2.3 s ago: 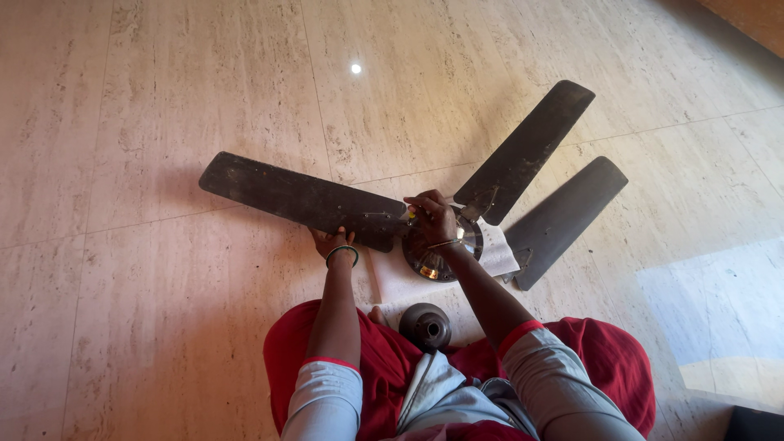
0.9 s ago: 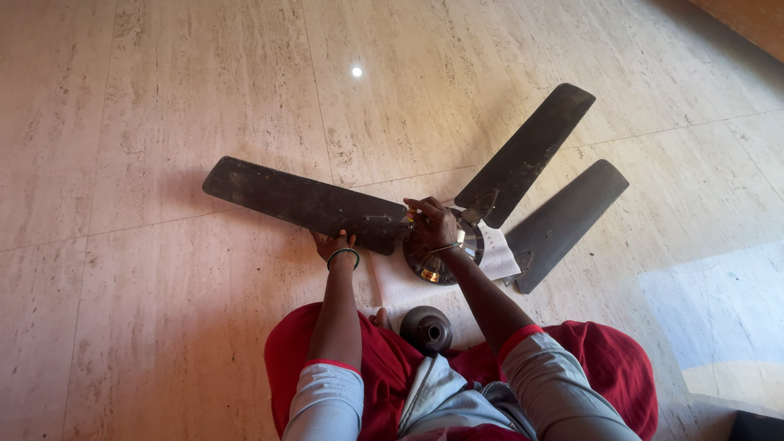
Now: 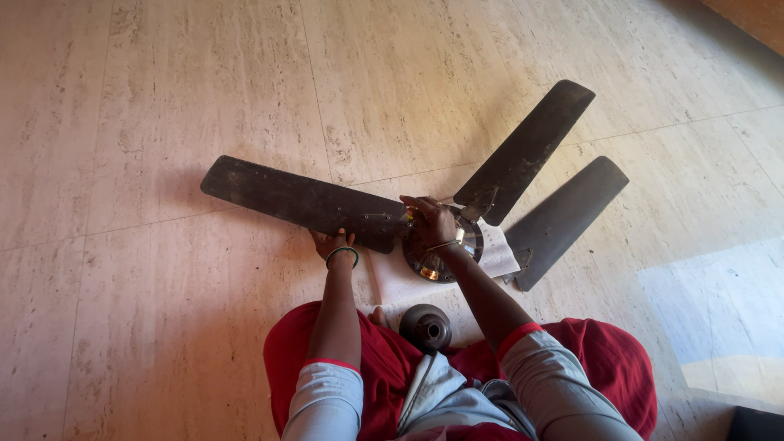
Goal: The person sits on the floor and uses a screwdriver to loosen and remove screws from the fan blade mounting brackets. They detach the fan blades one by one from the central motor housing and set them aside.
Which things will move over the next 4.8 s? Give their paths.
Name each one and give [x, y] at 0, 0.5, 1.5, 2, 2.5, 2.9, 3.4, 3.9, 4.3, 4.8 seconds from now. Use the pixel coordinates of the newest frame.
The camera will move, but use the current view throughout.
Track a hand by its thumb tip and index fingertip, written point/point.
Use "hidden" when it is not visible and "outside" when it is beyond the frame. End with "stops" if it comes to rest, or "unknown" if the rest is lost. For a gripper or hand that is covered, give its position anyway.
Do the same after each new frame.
left hand: [342, 233]/[310, 224] [340, 231]/[310, 226] [341, 232]/[309, 222] [341, 233]/[310, 221] [340, 234]/[312, 222] [340, 238]/[312, 226] [348, 243]/[317, 233] [403, 226]/[395, 204] [409, 212]/[404, 206] [403, 212]/[402, 209]

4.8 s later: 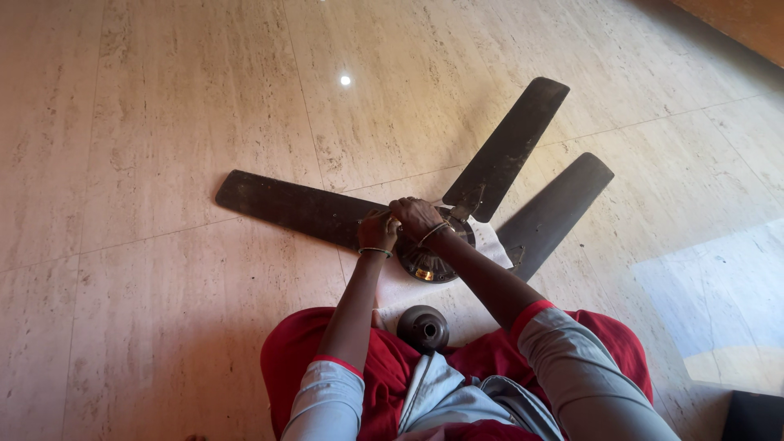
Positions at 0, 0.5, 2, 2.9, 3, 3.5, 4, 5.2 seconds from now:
yellow-handled screwdriver: [394, 219] [395, 217] [489, 280] hidden hidden hidden hidden hidden
left hand: [395, 221]/[394, 218] [397, 217]/[397, 213] [344, 238]/[341, 244] [354, 243]/[350, 247] [353, 243]/[349, 247] [353, 237]/[349, 240] [351, 237]/[345, 238] [373, 251]/[370, 251]
right hand: [400, 223]/[397, 211] [396, 214]/[400, 207] [508, 251]/[500, 244] [454, 258]/[450, 274] stops

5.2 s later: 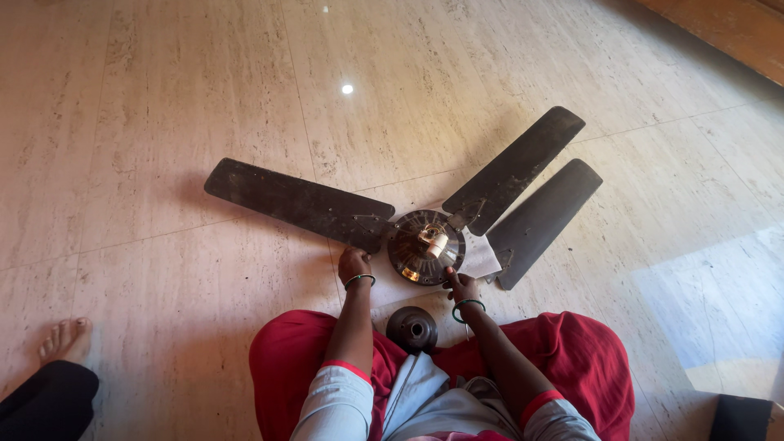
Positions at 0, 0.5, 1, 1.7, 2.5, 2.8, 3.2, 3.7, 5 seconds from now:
yellow-handled screwdriver: hidden hidden hidden [470, 325] [469, 327] [469, 327] [467, 325] [438, 221] [396, 225]
left hand: [367, 253]/[365, 254] [378, 237]/[378, 233] [389, 236]/[390, 230] [391, 237]/[394, 233] [390, 240]/[395, 236] [390, 241]/[396, 237] [391, 239]/[394, 237] [394, 246]/[391, 220] [414, 290]/[392, 256]
right hand: [448, 264]/[444, 280] [451, 274]/[450, 277] [463, 285]/[460, 284] [461, 286]/[460, 282] [464, 287]/[459, 286] [463, 286]/[459, 286] [460, 289]/[455, 285] [437, 221]/[433, 208] [396, 216]/[401, 207]

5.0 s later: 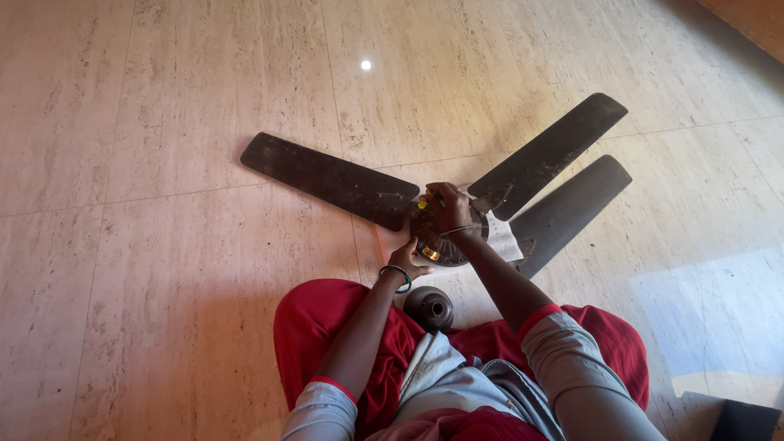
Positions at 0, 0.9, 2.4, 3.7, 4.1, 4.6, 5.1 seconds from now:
yellow-handled screwdriver: [423, 205] [419, 205] [417, 205] [414, 201] [415, 202] [422, 196] [427, 187]
left hand: [431, 272]/[412, 237] [432, 274]/[412, 236] [429, 282]/[419, 236] [430, 257]/[409, 239] [436, 256]/[418, 251] [422, 247]/[408, 225] [420, 246]/[406, 224]
right hand: [423, 196]/[429, 187] [416, 201]/[423, 192] [414, 197]/[414, 191] [414, 194]/[412, 190] [414, 194]/[412, 189] [421, 190]/[416, 182] [427, 181]/[421, 173]

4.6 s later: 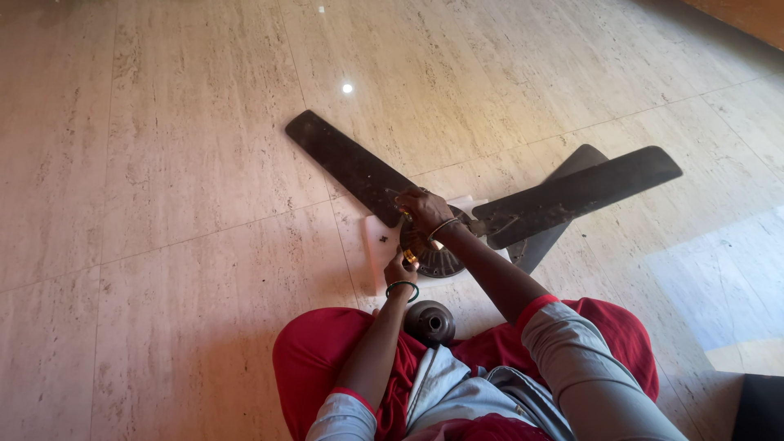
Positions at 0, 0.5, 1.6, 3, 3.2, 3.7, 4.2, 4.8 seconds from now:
left hand: [417, 261]/[399, 242] [414, 261]/[398, 242] [445, 305]/[429, 267] [449, 302]/[430, 269] [447, 302]/[431, 270] [448, 303]/[432, 270] stops
right hand: [404, 207]/[398, 200] [408, 198]/[401, 191] [405, 200]/[402, 194] [409, 196]/[404, 192] [407, 200]/[406, 193] [411, 205]/[407, 199] [416, 201]/[412, 193] [420, 210]/[419, 205]

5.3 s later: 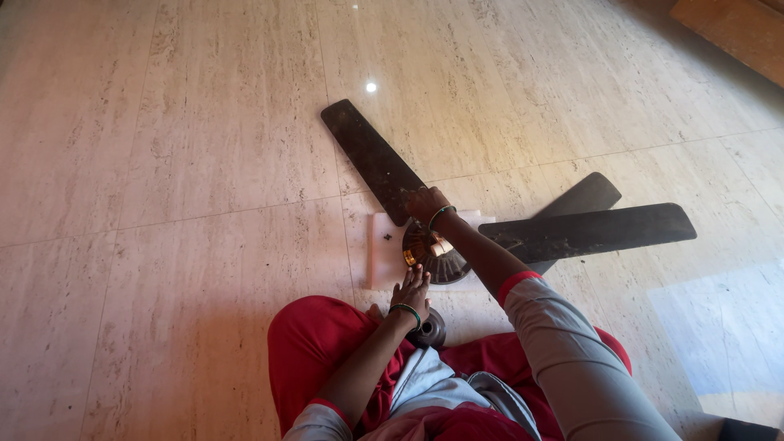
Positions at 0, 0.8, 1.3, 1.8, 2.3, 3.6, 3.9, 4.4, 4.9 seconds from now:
loose dark brown fan blade: [564, 219] [564, 219] [564, 219] [564, 219] [564, 219] [569, 228] [572, 230] [722, 258] [448, 224]
yellow-handled screwdriver: hidden hidden hidden [433, 207] [574, 276] [530, 267] [566, 270] [672, 317] [531, 290]
left hand: [428, 302]/[426, 272] [427, 302]/[425, 271] [428, 302]/[425, 270] [428, 300]/[427, 269] [430, 299]/[427, 270] [435, 303]/[434, 278] [431, 288]/[418, 260] [436, 288]/[413, 259] [402, 252]/[404, 248]
right hand: [416, 207]/[416, 204] [417, 214]/[420, 214] [412, 214]/[413, 213] [434, 211]/[440, 209] [560, 266]/[548, 272] [520, 255]/[524, 269] [555, 256]/[556, 261] [655, 301]/[656, 306] [514, 296]/[513, 294]

